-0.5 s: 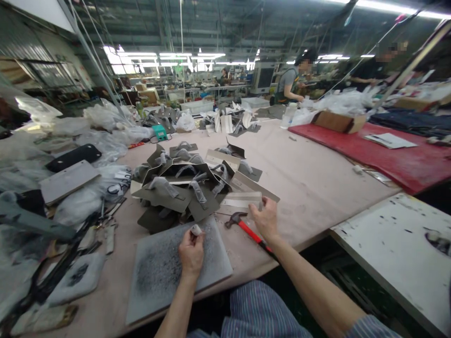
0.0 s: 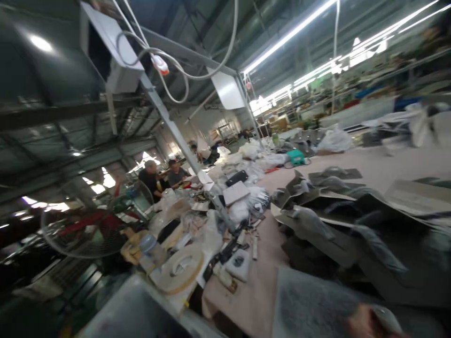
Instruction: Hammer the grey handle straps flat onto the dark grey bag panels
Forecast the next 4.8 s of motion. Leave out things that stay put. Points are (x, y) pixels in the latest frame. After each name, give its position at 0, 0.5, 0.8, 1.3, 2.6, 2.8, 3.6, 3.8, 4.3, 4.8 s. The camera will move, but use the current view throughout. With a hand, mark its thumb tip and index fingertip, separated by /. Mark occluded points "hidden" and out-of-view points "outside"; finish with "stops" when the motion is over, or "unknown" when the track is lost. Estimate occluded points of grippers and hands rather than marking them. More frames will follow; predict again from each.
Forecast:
small white-wrapped punch tool: (382, 313) (379, 310) (378, 308) (418, 324) outside outside outside (389, 297) (409, 314) (421, 330)

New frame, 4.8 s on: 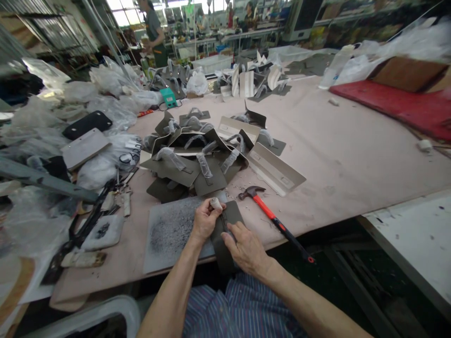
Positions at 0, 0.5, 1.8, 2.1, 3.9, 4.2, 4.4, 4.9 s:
claw hammer with red and black handle: (271, 216) (271, 216) (254, 218) (266, 209) (273, 212) stops
small white-wrapped punch tool: (215, 204) (218, 206) (223, 211) (223, 211) (201, 203) (199, 205) (197, 206) (194, 208)
dark grey bag panel with handle: (230, 237) (233, 240) (235, 250) (235, 250) hidden hidden hidden hidden
dark grey bag panel with handle: (171, 166) (171, 166) (171, 166) (171, 166) (171, 166) (166, 167) (168, 166) (217, 199)
left hand: (223, 208)/(220, 203) (224, 209)/(224, 205) (223, 215)/(227, 211) (223, 215)/(227, 209) (212, 201)/(210, 202) unknown
right hand: (225, 234)/(226, 229) (230, 231)/(228, 225) (260, 217)/(269, 223) (269, 214)/(272, 221) (203, 162)/(202, 156) (171, 164)/(170, 155) (174, 162)/(171, 154) (226, 195)/(223, 169)

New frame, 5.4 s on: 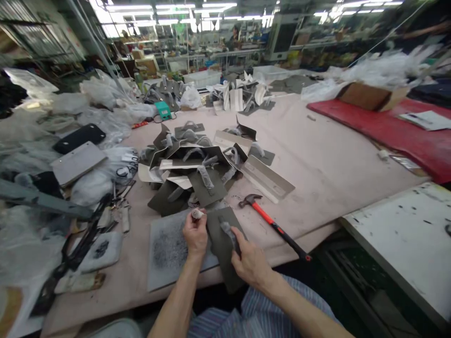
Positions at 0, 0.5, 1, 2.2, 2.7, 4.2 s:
claw hammer with red and black handle: (268, 219) (268, 219) (268, 219) (271, 179) (262, 213) (275, 217)
small white-wrapped punch tool: (197, 216) (212, 211) (216, 212) (221, 214) (222, 216) (214, 211)
left hand: (204, 214)/(199, 210) (221, 213)/(217, 210) (222, 214)/(220, 210) (223, 219)/(225, 214) (223, 220)/(226, 215) (221, 211)/(216, 208)
right hand: (236, 252)/(231, 227) (227, 244)/(227, 235) (229, 244)/(227, 231) (272, 203)/(272, 209) (267, 218)/(270, 226) (224, 237)/(229, 228)

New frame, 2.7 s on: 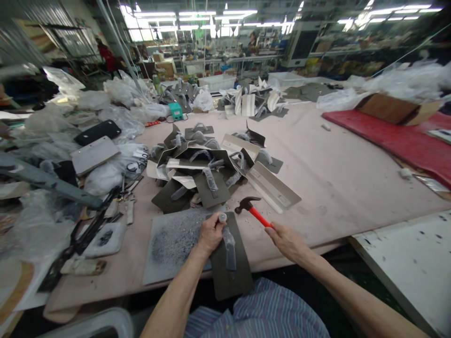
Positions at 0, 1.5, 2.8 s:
claw hammer with red and black handle: (263, 221) (276, 226) (253, 220)
small white-wrapped punch tool: (222, 219) (214, 213) (222, 216)
left hand: (223, 223)/(226, 218) (221, 214)/(217, 210) (222, 221)/(225, 218)
right hand: (267, 226)/(271, 235) (222, 240)/(228, 232) (258, 224)/(264, 232)

